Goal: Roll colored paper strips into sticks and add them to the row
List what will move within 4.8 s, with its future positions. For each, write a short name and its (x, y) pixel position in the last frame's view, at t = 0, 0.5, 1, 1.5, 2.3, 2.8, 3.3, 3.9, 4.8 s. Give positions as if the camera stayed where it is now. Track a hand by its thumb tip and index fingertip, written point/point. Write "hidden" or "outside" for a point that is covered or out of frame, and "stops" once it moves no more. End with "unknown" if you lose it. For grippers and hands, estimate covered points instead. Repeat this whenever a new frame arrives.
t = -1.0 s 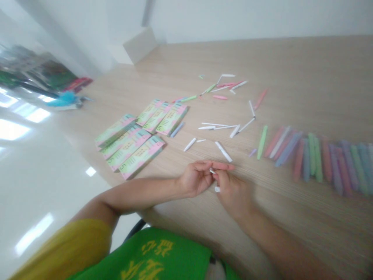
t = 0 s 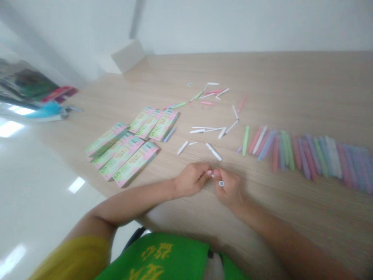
white pen barrel: (221, 184) (218, 180) (216, 176) (222, 175) (223, 183) (223, 188) (212, 181) (210, 180) (220, 179)
small white pen plunger: (212, 175) (212, 177) (212, 174) (209, 170) (206, 170) (211, 176) (207, 174) (202, 172) hidden
left hand: (214, 172)/(209, 181) (213, 173)/(208, 185) (214, 172)/(217, 177) (209, 166)/(212, 174) (204, 166)/(210, 174) (215, 178)/(214, 177) unknown
right hand: (216, 172)/(214, 179) (221, 169)/(216, 155) (219, 165)/(217, 159) (222, 166)/(218, 161) (213, 174)/(212, 178) (216, 178)/(215, 175) (209, 172)/(215, 157) (208, 170)/(216, 154) (214, 172)/(218, 159)

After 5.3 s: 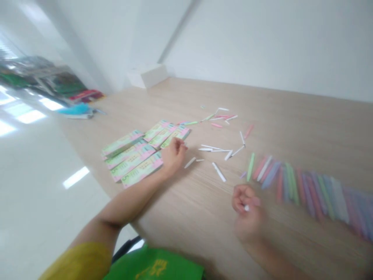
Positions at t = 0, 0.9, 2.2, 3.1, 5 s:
thin white pen refill: (221, 151) (224, 149) (218, 192) (216, 191) (239, 192)
left hand: (183, 146)/(184, 145) (215, 148)/(215, 149) (209, 186)/(207, 189) (206, 185)/(208, 188) (239, 184)/(234, 185)
right hand: (251, 195)/(237, 200) (235, 194)/(230, 198) (232, 188)/(228, 194) (229, 189)/(228, 196) unknown

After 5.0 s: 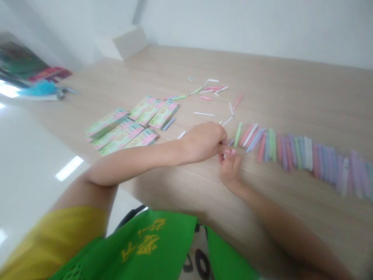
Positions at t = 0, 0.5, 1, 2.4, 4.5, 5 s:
white pen barrel: hidden hidden (234, 160) (280, 178) hidden hidden
thin white pen refill: (225, 154) (231, 153) (237, 151) (286, 173) hidden hidden
white tapered pen section: (218, 127) (218, 127) (218, 127) (218, 127) (228, 130) (229, 139)
left hand: (225, 147)/(221, 150) (233, 163)/(221, 173) (192, 124)/(191, 127) (188, 127)/(194, 127) (235, 126)/(223, 102) (247, 123)/(210, 112)

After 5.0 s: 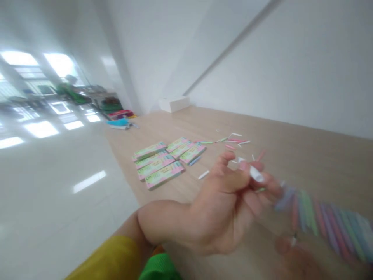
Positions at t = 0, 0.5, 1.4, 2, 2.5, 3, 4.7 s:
thin white pen refill: hidden (269, 231) (251, 229) hidden hidden hidden hidden
white tapered pen section: (254, 173) (243, 175) (239, 204) (245, 226) (246, 233) (242, 236) (250, 249)
left hand: (264, 167)/(243, 158) (244, 172)/(243, 173) (243, 209)/(241, 206) (255, 239)/(248, 229) (248, 236)/(248, 238) (238, 237)/(241, 236) (247, 253)/(246, 243)

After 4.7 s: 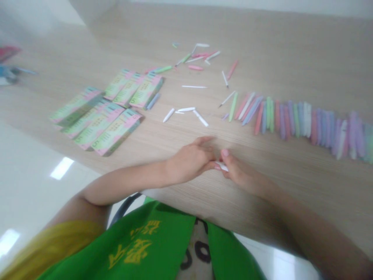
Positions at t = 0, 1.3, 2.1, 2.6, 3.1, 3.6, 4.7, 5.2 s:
white pen barrel: hidden hidden (245, 142) (243, 144) (241, 136) (244, 145) (297, 104) (278, 109)
white tapered pen section: (221, 166) (215, 162) (219, 147) (213, 154) (216, 148) (218, 151) (269, 136) (264, 129)
left hand: (219, 170)/(219, 161) (213, 159)/(209, 165) (223, 154)/(218, 152) (212, 153)/(214, 166) (217, 153)/(218, 162) (218, 155)/(211, 165) (198, 123)/(201, 117) (160, 97)/(163, 98)

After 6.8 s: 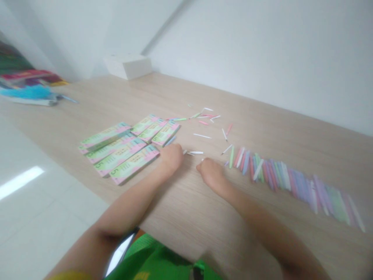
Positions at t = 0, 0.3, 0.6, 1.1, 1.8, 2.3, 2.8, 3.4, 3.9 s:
white pen barrel: (211, 170) (212, 173) (232, 177) (232, 173) (235, 177) (236, 178) (228, 177) (221, 163) (217, 164)
left hand: (180, 151)/(177, 151) (183, 148)/(182, 149) (178, 146)/(182, 144) (189, 150)/(191, 150) (185, 151)/(186, 150) (190, 157)/(190, 158) (194, 160)/(193, 160) (201, 159)/(204, 161) (201, 160)/(205, 161)

